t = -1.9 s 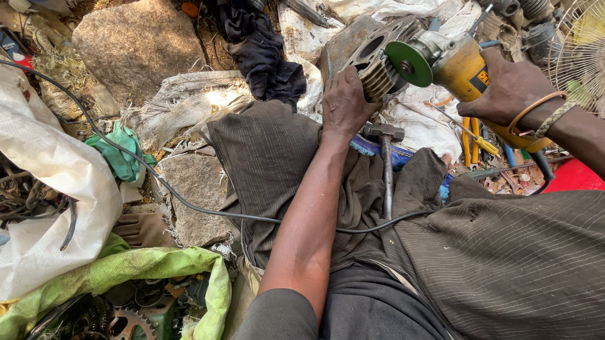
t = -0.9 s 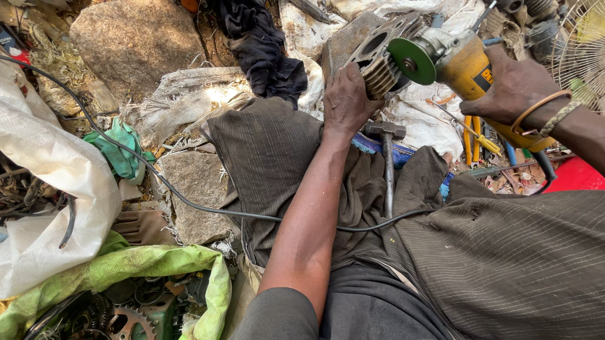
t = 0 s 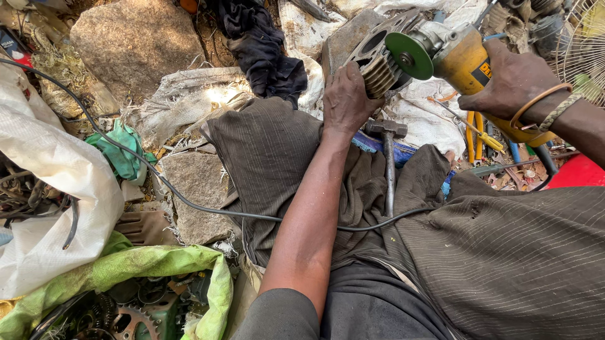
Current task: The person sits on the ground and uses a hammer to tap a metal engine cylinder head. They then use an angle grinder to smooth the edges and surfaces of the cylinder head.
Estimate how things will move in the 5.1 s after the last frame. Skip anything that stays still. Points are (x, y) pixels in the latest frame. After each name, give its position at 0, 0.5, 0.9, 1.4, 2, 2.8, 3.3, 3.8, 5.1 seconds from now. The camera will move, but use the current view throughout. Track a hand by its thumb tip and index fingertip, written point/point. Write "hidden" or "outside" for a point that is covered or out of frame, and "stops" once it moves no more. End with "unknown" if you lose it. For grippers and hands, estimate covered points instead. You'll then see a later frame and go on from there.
right hand: (464, 104)/(494, 53) (466, 110)/(497, 56) (465, 112)/(499, 61) (464, 106)/(493, 54) (462, 99)/(494, 39) (460, 101)/(487, 45) stops

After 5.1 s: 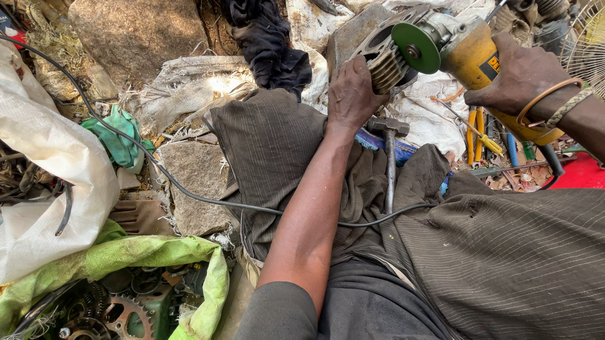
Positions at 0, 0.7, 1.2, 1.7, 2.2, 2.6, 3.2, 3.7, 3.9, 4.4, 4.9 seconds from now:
yellow angle grinder with green disc: (475, 59) (473, 60) (472, 61) (473, 63) (473, 65) (473, 66) (474, 66) (475, 68) (474, 68) (476, 68) (477, 73)
right hand: (469, 101)/(501, 47) (470, 103)/(505, 53) (467, 102)/(503, 50) (468, 103)/(503, 52) (468, 104)/(503, 57) (471, 106)/(503, 59) (469, 106)/(505, 57) (469, 108)/(502, 60) (469, 108)/(504, 61) (470, 109)/(502, 58) (472, 114)/(507, 57)

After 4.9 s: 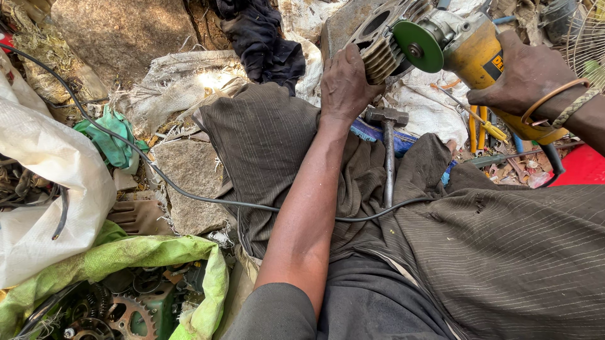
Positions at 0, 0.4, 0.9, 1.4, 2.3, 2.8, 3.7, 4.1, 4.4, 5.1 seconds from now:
yellow angle grinder with green disc: (478, 57) (478, 57) (477, 58) (477, 58) (472, 50) (473, 46) (476, 45) (475, 45) (475, 49) (475, 53)
right hand: (473, 101)/(510, 39) (471, 101)/(511, 42) (472, 101)/(509, 43) (470, 102)/(508, 45) (466, 93)/(502, 35) (467, 90)/(503, 33) (468, 90)/(502, 34) (467, 90)/(502, 38) (467, 93)/(506, 39) (467, 95)/(502, 38)

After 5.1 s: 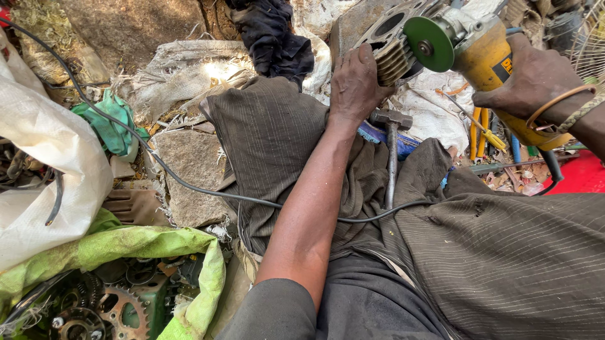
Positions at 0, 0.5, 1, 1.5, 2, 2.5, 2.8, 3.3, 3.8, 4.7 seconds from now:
yellow angle grinder with green disc: (489, 59) (486, 58) (484, 60) (485, 64) (488, 70) (555, 99) (491, 136) (477, 136) (471, 129) (469, 128)
finned metal engine cylinder head: (396, 41) (397, 40) (397, 41) (397, 42) (397, 41) (409, 37) (419, 39) (424, 37) (416, 37) (413, 36)
left hand: (396, 87)/(369, 48) (394, 86)/(371, 56) (395, 88)/(371, 57) (394, 85)/(371, 56) (392, 86)/(369, 53) (399, 84)/(374, 43) (403, 91)/(380, 52) (404, 91)/(381, 44) (406, 100)/(396, 69) (404, 100)/(393, 62)
right hand: (478, 100)/(517, 45) (478, 100)/(517, 49) (478, 102)/(517, 51) (478, 104)/(515, 54) (480, 112)/(520, 66) (520, 117)/(533, 98) (482, 145)/(470, 146) (471, 143)/(454, 145) (469, 136)/(452, 137) (465, 134)/(447, 137)

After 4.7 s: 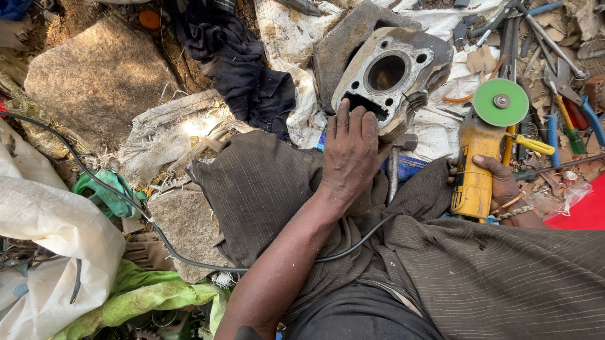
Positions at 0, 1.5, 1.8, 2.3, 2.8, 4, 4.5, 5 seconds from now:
yellow angle grinder with green disc: (481, 149) (537, 74) (506, 56) (506, 55) (502, 61) (497, 60) (504, 58) (500, 55)
finned metal engine cylinder head: (392, 79) (369, 65) (371, 72) (377, 73) (380, 71) (377, 75) (380, 69) (377, 70)
left hand: (390, 148)/(370, 115) (370, 113)/(325, 64) (373, 114)/(325, 66) (380, 114)/(328, 66) (382, 117)/(344, 74) (385, 113)/(334, 63) stops
right hand: (476, 158)/(458, 158) (512, 128)/(571, 60) (491, 111)/(532, 40) (490, 110)/(535, 39) (489, 116)/(543, 44) (486, 114)/(534, 41) (494, 111)/(539, 31) (493, 110)/(540, 36)

